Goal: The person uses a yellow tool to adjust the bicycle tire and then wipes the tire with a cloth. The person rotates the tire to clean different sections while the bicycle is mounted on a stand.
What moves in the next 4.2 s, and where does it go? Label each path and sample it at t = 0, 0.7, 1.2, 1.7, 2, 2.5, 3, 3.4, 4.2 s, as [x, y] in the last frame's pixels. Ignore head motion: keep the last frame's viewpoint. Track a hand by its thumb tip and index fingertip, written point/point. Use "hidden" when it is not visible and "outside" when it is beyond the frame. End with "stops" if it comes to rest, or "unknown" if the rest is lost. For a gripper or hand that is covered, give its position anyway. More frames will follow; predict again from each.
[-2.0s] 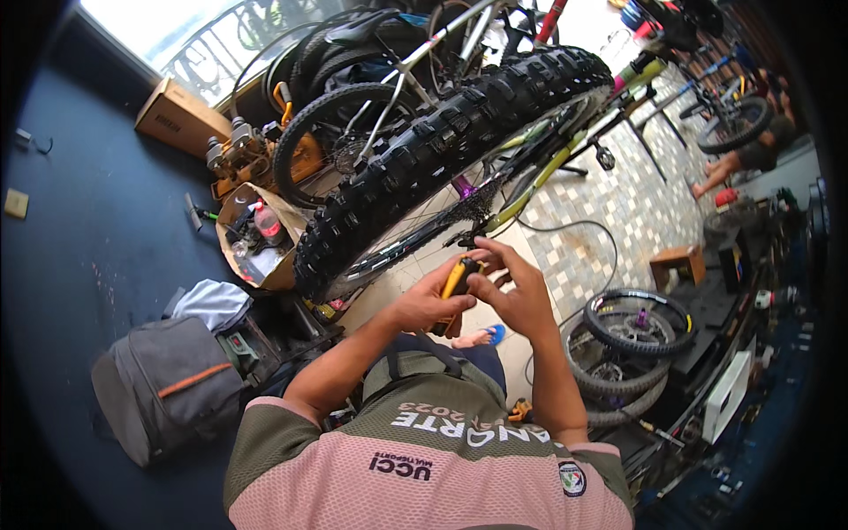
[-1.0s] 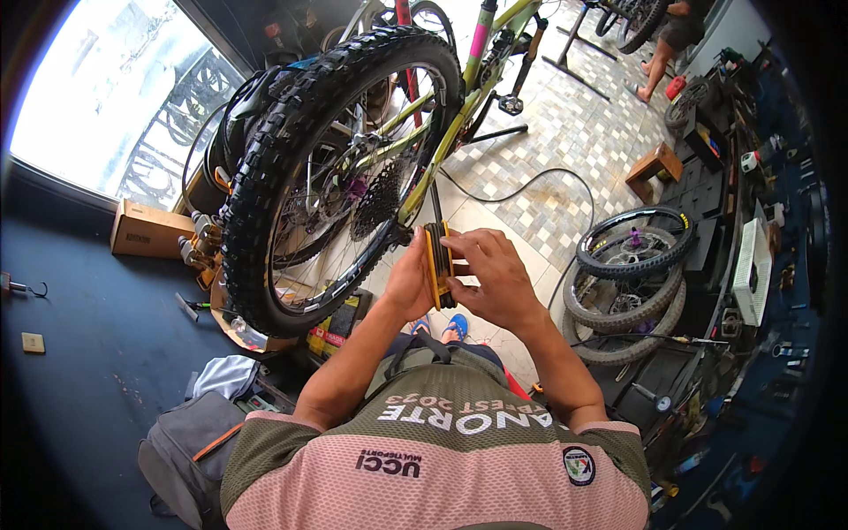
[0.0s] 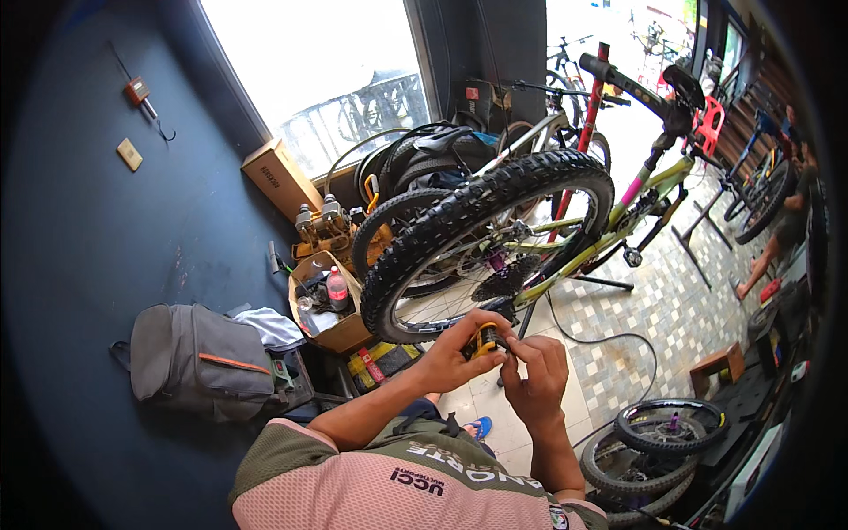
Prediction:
yellow folding hex key set: [485, 341] [343, 242] [460, 247] [468, 256] [459, 251] [457, 249] [435, 213] [404, 187] [391, 181]
knobby rear wheel of the green bicycle: [488, 249] [488, 249] [495, 267] [508, 274] [514, 279] [518, 286] [511, 277] [510, 250] [510, 250]
left hand: [505, 355]/[502, 325] [362, 255]/[363, 226] [482, 226]/[481, 226] [490, 238]/[489, 242] [485, 240]/[480, 244] [485, 239]/[482, 244] [443, 173]/[446, 181] [408, 150]/[412, 156] [391, 167]/[397, 157]
right hand: [513, 353]/[513, 344] [431, 279]/[457, 261] [412, 254]/[478, 240] [421, 251]/[482, 241] [421, 253]/[476, 243] [423, 254]/[475, 241] [436, 209]/[470, 190] [404, 192]/[416, 173] [382, 223]/[401, 228]

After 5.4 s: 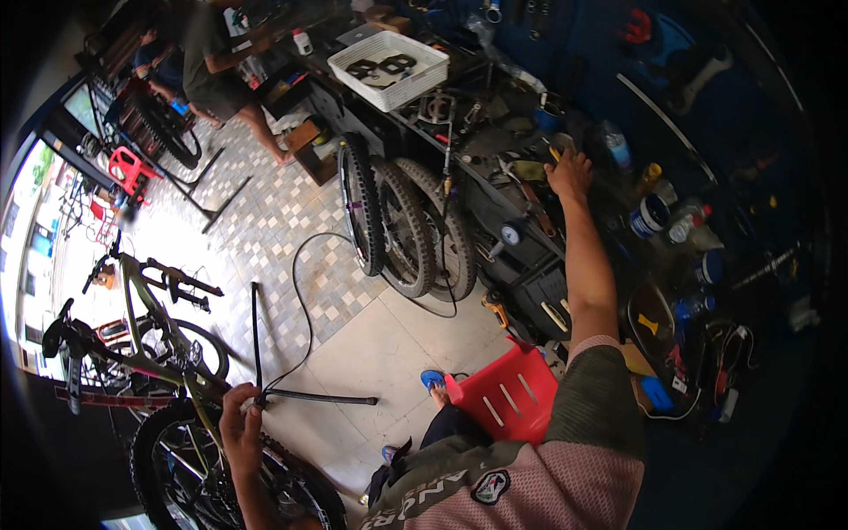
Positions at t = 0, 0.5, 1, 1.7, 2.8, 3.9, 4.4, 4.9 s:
yellow folding hex key set: [554, 152] [564, 168] hidden hidden hidden hidden hidden hidden
silver L-shaped Allen key: hidden hidden [419, 32] hidden [239, 491] [252, 490] [252, 520] [251, 516]
knobby rear wheel of the green bicycle: [219, 480] [219, 480] [219, 480] [219, 480] [249, 491] stops
left hand: [255, 407]/[255, 396] [257, 427]/[258, 419] [255, 450]/[257, 441] unknown
right hand: [546, 165]/[566, 149] [493, 158]/[503, 148] [433, 45]/[428, 48] outside outside outside stops

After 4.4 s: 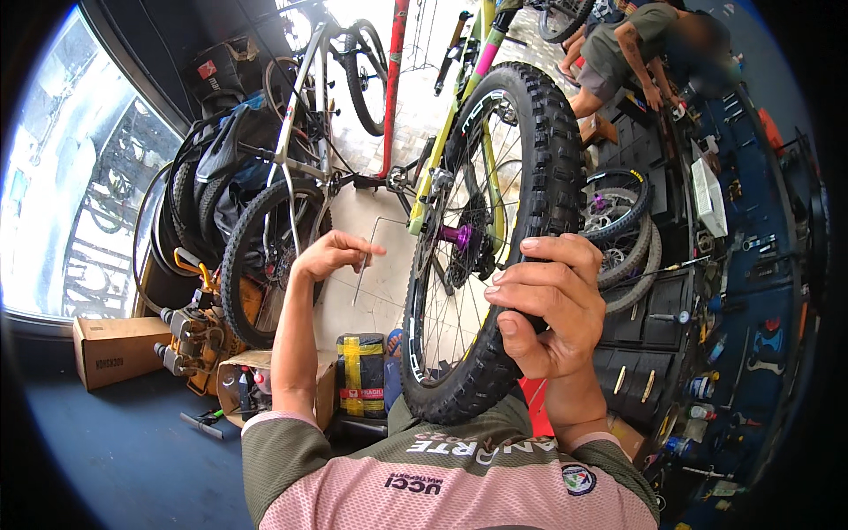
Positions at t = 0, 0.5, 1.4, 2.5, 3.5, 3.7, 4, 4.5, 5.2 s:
silver L-shaped Allen key: [368, 252] [373, 246] [387, 179] [372, 204] [383, 191] [372, 230] [377, 233] [370, 237] [382, 198]
left hand: [361, 262]/[381, 253] [356, 249]/[385, 245] [371, 186]/[391, 179] [365, 178]/[387, 209] [376, 141]/[395, 166] [350, 195]/[376, 239] [359, 208]/[382, 249] [358, 201]/[378, 246] [373, 160]/[389, 182]
right hand: [499, 317]/[499, 295] [507, 304]/[505, 290] [502, 295]/[500, 284] [490, 329]/[486, 317] [489, 319]/[485, 309] stops

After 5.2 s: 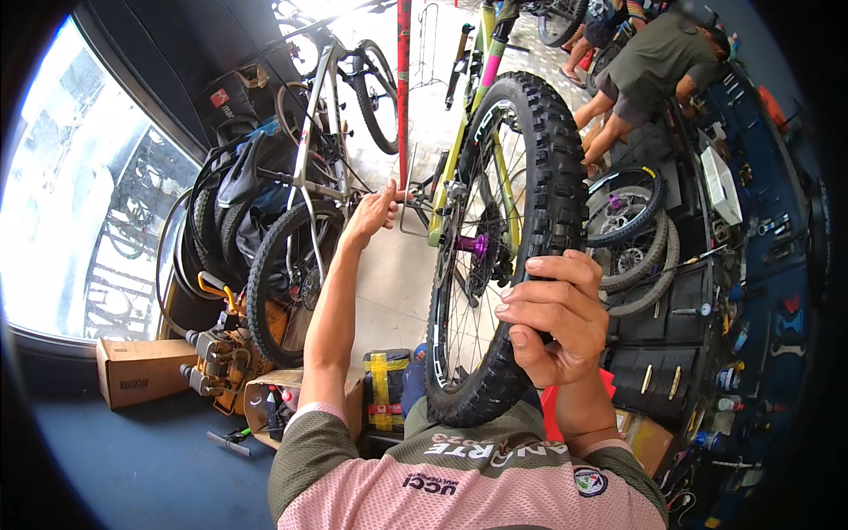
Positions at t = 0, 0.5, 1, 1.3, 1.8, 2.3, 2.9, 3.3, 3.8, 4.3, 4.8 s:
silver L-shaped Allen key: [403, 215] [400, 211] [393, 247] [399, 242] [395, 237] [399, 240] [397, 236] [413, 221] [422, 231] [397, 280] [397, 279]
knobby rear wheel of the green bicycle: [504, 246] [498, 240] [497, 243] [498, 245] [485, 240] [489, 241] [489, 239] [490, 243] [503, 246] stops
left hand: [392, 179]/[408, 199] [427, 136]/[412, 143] [368, 290]/[392, 293] [396, 266]/[392, 247] [412, 251]/[402, 258] [402, 256]/[395, 259] [397, 247]/[401, 252] [412, 207]/[409, 232] [412, 222]/[410, 238] stops
right hand: [510, 324]/[505, 313] [505, 320]/[501, 308] [503, 315]/[503, 302] [521, 290]/[553, 242] [538, 320]/[507, 272] [548, 310]/[493, 292] [544, 314]/[491, 295] [545, 322]/[490, 300] [568, 314]/[501, 312] [576, 317]/[504, 311] [583, 314]/[506, 318]

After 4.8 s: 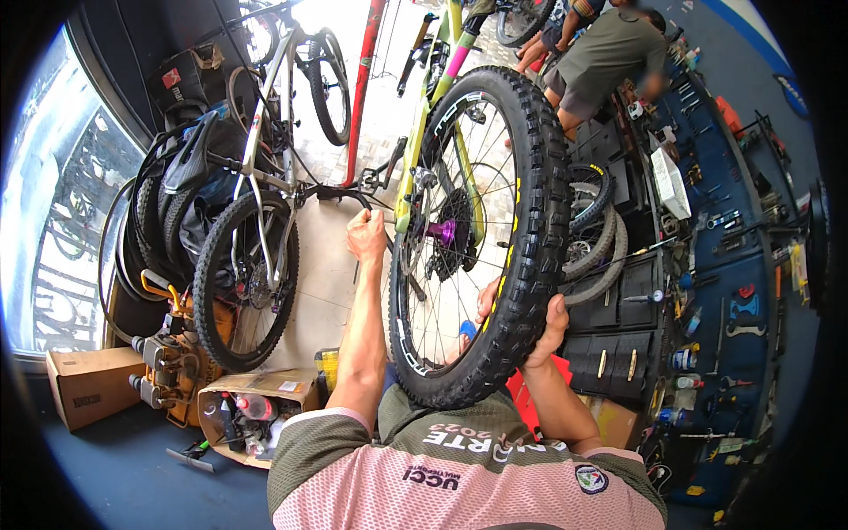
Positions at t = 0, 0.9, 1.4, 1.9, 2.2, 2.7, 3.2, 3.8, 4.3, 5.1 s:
silver L-shaped Allen key: [356, 272] [387, 218] [278, 262] [676, 390] [671, 242] [681, 292] [684, 315] [688, 311] stops
knobby rear wheel of the green bicycle: [477, 236] [473, 237] [448, 234] [386, 218] stops
dark grey cloth: hidden hidden hidden hidden hidden hidden [686, 307] [686, 307] [681, 309] [710, 328]
left hand: [375, 212]/[372, 227] [380, 209]/[372, 229] [301, 210]/[306, 229] [596, 427]/[571, 427] [634, 246]/[619, 263] [615, 228]/[605, 237] [635, 240]/[629, 238] [657, 260]/[655, 252] [655, 268]/[649, 260] [659, 272]/[655, 264]
right hand: [572, 293]/[491, 303] [563, 299]/[484, 289] [547, 328]/[500, 255] [588, 340]/[567, 299] [603, 296]/[587, 296] [642, 254]/[633, 252] [671, 328]/[667, 331] [670, 306]/[676, 304] [680, 323]/[682, 330] [728, 326]/[726, 323]

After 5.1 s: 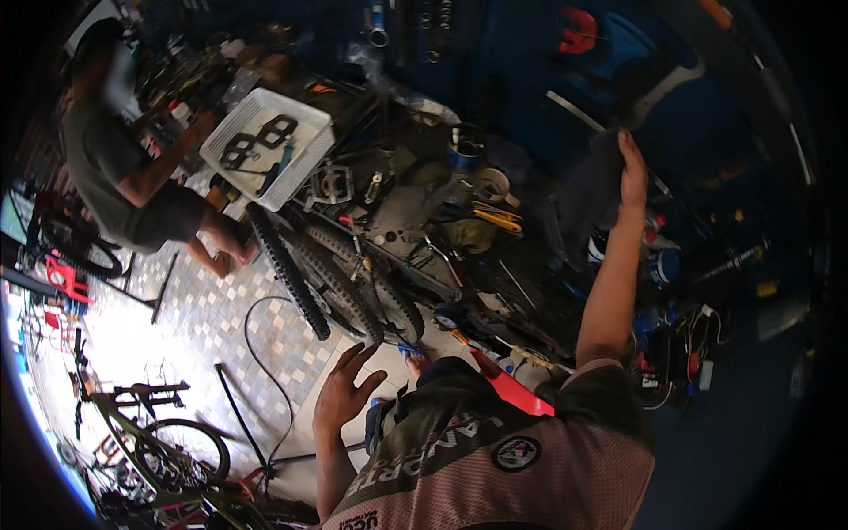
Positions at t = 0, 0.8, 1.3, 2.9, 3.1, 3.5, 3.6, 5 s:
dark grey cloth: [590, 196] [316, 429] outside outside outside outside outside outside
left hand: [386, 375]/[374, 345] [299, 458]/[290, 455] outside outside outside outside outside outside
right hand: [620, 136]/[610, 130] [299, 404]/[300, 409] outside outside outside outside outside outside

